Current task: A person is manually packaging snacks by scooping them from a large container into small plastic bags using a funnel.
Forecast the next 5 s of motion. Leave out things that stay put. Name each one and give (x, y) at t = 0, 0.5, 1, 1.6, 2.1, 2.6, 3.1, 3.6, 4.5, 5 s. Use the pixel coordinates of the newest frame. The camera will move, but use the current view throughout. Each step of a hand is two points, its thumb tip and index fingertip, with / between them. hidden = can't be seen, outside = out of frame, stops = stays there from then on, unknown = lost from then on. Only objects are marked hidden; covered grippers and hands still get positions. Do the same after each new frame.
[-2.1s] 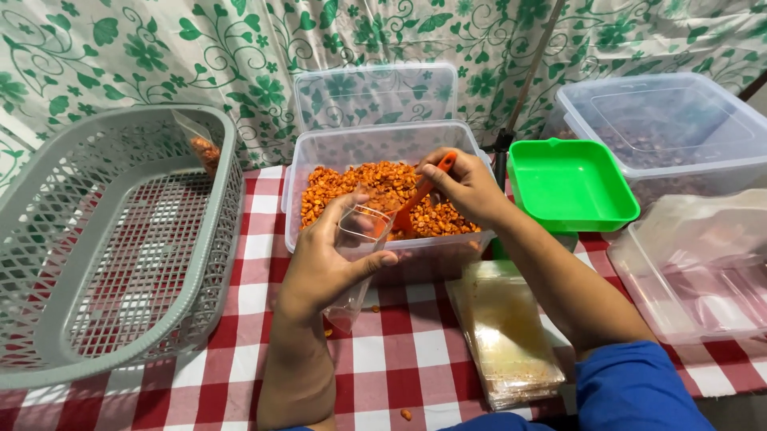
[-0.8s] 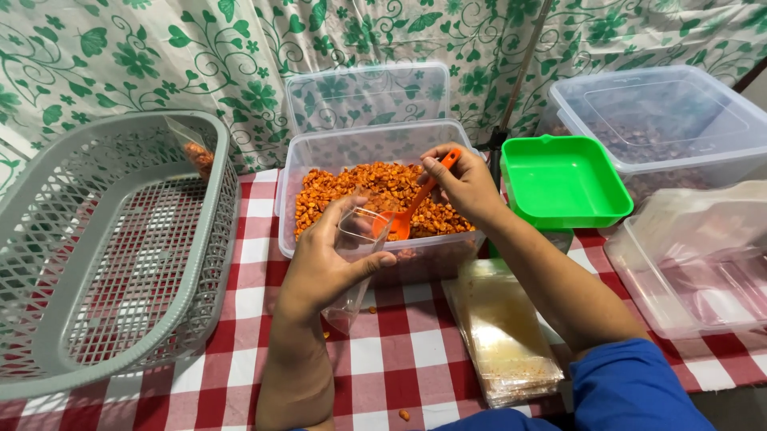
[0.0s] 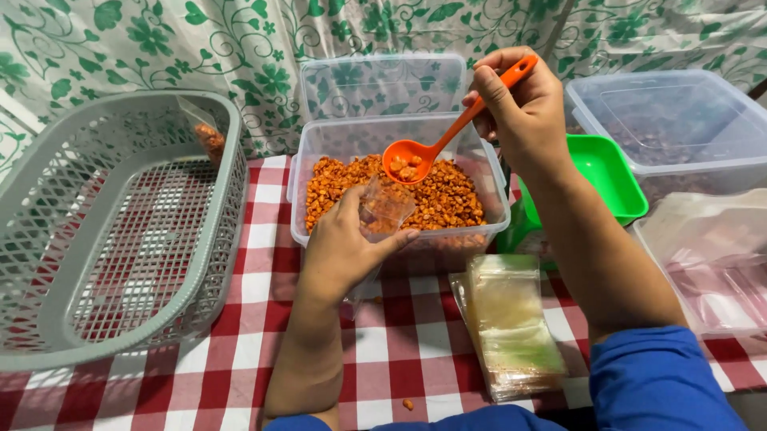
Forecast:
orange plastic ladle: (447, 138) (397, 171) (393, 208) (407, 164) (407, 205) (425, 192) (428, 190) stops
small clear plastic bag: (373, 237) (367, 237) (359, 242) (356, 242) (360, 240) (361, 244) stops
left hand: (413, 234)/(369, 186) (410, 226)/(359, 181) (392, 221)/(360, 182) (397, 225)/(362, 183) (398, 226)/(364, 185) (400, 225)/(366, 184) stops
right hand: (483, 72)/(483, 71) (392, 162)/(403, 144) (401, 292)/(364, 263) (417, 163)/(405, 155) (402, 192)/(405, 191) (419, 162)/(414, 158) (423, 152)/(419, 149) (424, 152)/(419, 148) (425, 149)/(422, 145) (427, 145)/(425, 141)

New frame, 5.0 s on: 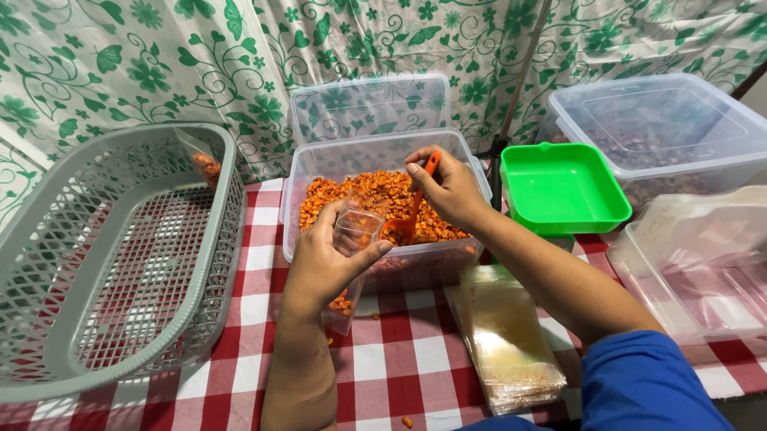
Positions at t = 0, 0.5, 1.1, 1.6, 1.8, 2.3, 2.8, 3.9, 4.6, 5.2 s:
orange plastic ladle: (416, 204) (417, 203) (417, 201) (419, 201) (419, 199) (425, 175) (432, 150) (409, 163) (371, 238) (423, 173)
small clear plastic bag: (351, 265) (352, 265) (353, 264) (355, 264) (354, 264) (354, 264) (356, 263) (360, 261) (354, 282) (361, 264)
right hand: (409, 164)/(408, 161) (411, 165)/(409, 160) (410, 163)/(410, 159) (411, 162)/(410, 158) (413, 160)/(411, 156) (427, 128)/(431, 118) (440, 86)/(445, 81) (397, 109)/(401, 103) (338, 238)/(325, 218) (443, 212)/(435, 205)

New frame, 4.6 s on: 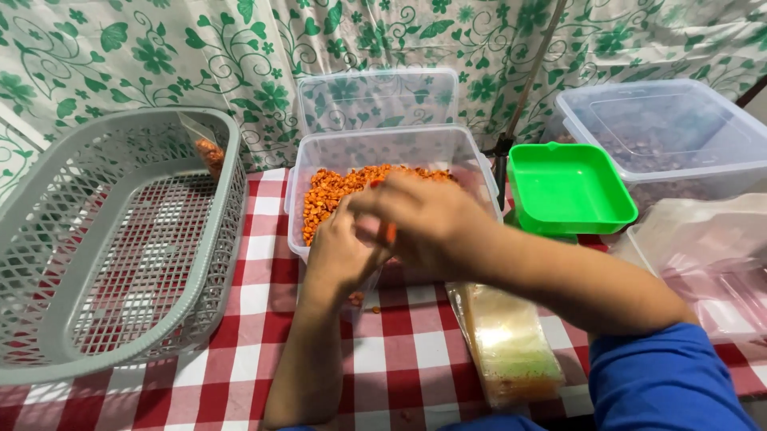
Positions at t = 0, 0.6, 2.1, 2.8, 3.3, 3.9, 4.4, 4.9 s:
orange plastic ladle: (388, 227) (442, 165) (412, 205) (420, 204) (434, 204) (436, 198) stops
small clear plastic bag: (363, 273) (370, 255) (375, 258) stops
right hand: (355, 226)/(343, 206) (460, 205)/(452, 197) (408, 210)/(411, 206) (408, 190)/(416, 195) (419, 175)/(422, 175) (435, 159)/(432, 156) (439, 153)/(437, 149) (439, 155)/(438, 150)

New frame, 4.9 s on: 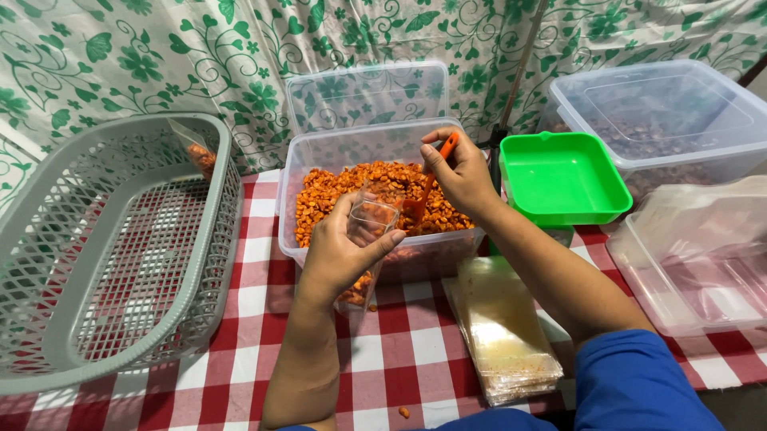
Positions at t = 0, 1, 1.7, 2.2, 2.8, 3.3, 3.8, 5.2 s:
orange plastic ladle: (427, 188) (440, 106) (370, 223) (408, 160) (400, 191) (396, 208) (413, 198) (423, 187)
small clear plastic bag: (364, 257) (365, 250) (358, 238) (362, 252) stops
right hand: (424, 147)/(424, 141) (458, 18)/(463, 16) (339, 323)/(328, 287) (405, 168)/(398, 156) (401, 205)/(394, 207) (397, 200)/(393, 201) (401, 176)/(400, 174) (429, 140)/(429, 138)

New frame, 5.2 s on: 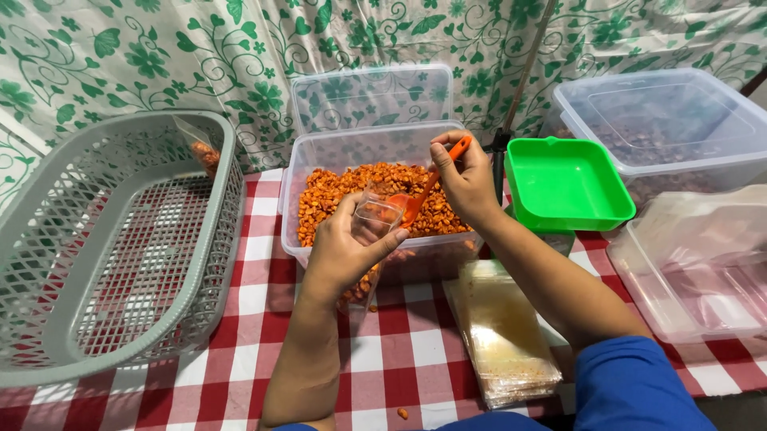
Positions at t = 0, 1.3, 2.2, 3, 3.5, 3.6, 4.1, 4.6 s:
orange plastic ladle: (427, 190) (383, 234) (403, 174) (418, 211) (418, 204) (421, 200) (427, 193) (426, 192)
right hand: (434, 144)/(434, 142) (355, 287)/(344, 288) (411, 190)/(396, 183) (405, 191)/(422, 202) (409, 176)/(416, 190) (413, 170)/(419, 186) (431, 153)/(429, 162) (430, 153)/(429, 158)

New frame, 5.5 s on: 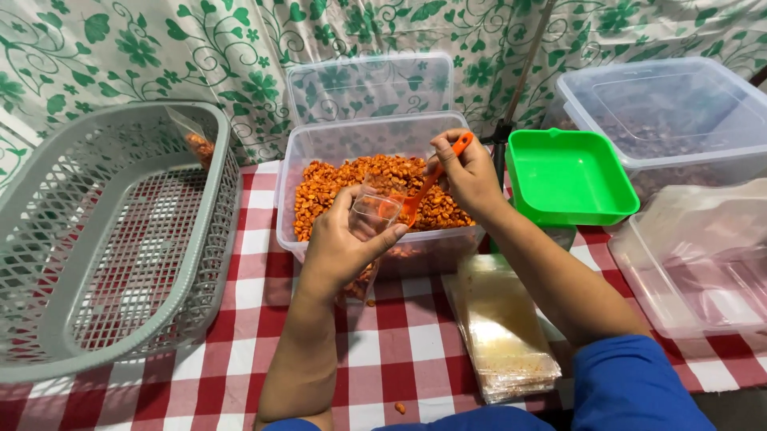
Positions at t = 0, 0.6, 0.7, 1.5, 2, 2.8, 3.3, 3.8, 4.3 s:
orange plastic ladle: (427, 186) (435, 167) (445, 157) (436, 146) (390, 193) (435, 134) (404, 192) (418, 201) (427, 189)
left hand: (405, 232)/(374, 194) (405, 233)/(373, 195) (403, 231)/(372, 195) (403, 230)/(370, 192) (405, 230)/(370, 190) (392, 220)/(369, 190) stops
right hand: (438, 142)/(433, 144) (465, 119)/(462, 118) (479, 108)/(475, 107) (465, 86)/(463, 89) (392, 209)/(389, 201) (447, 158)/(439, 155) (406, 208)/(402, 206) (410, 194)/(416, 198) (437, 156)/(436, 151)

